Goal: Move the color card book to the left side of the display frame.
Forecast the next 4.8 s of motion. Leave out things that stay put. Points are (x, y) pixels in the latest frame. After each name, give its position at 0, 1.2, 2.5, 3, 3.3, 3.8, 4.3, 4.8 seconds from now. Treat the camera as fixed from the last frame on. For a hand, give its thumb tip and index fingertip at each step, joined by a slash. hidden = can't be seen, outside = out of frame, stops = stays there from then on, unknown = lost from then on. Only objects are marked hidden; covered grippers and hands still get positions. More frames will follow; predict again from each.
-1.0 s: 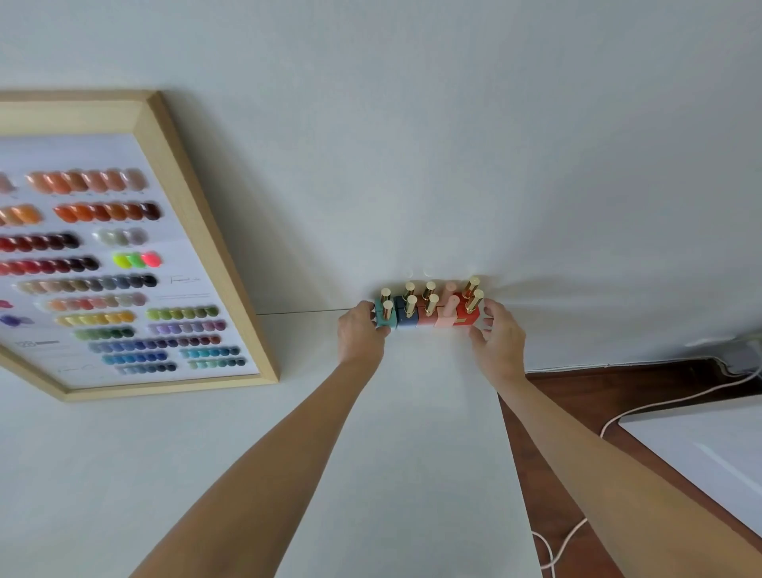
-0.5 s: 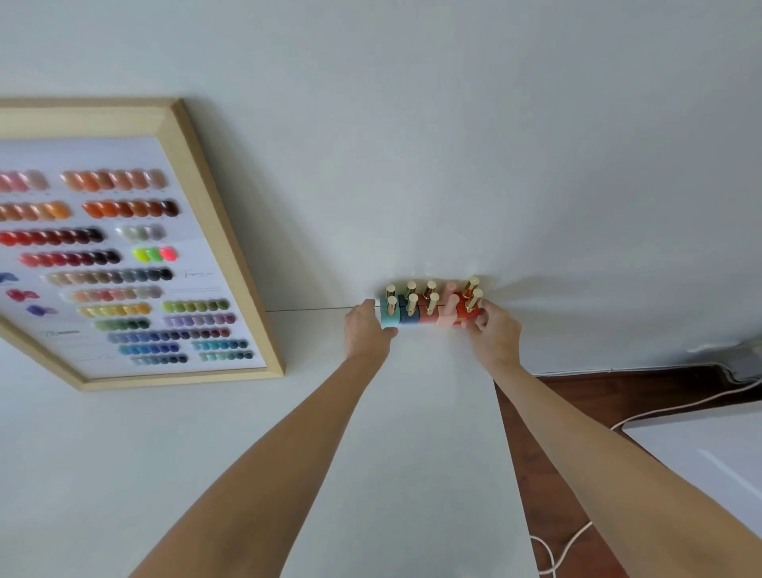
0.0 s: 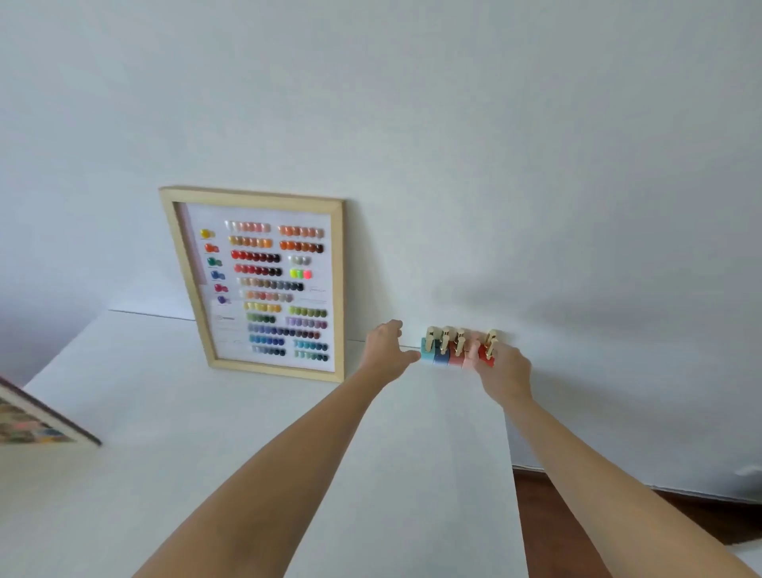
color card book with dark red cover: (30, 423) (30, 423) outside (53, 317) (79, 301) (79, 295) (38, 290) outside
left hand: (417, 351)/(397, 324) outside outside outside outside outside/(11, 260) outside/(5, 254) (70, 351)/(79, 304)
right hand: (477, 352)/(480, 352) outside/(9, 419) outside (82, 273)/(28, 251) (115, 259)/(82, 238) (133, 258)/(117, 246) (129, 255)/(104, 235) (183, 332)/(166, 310)

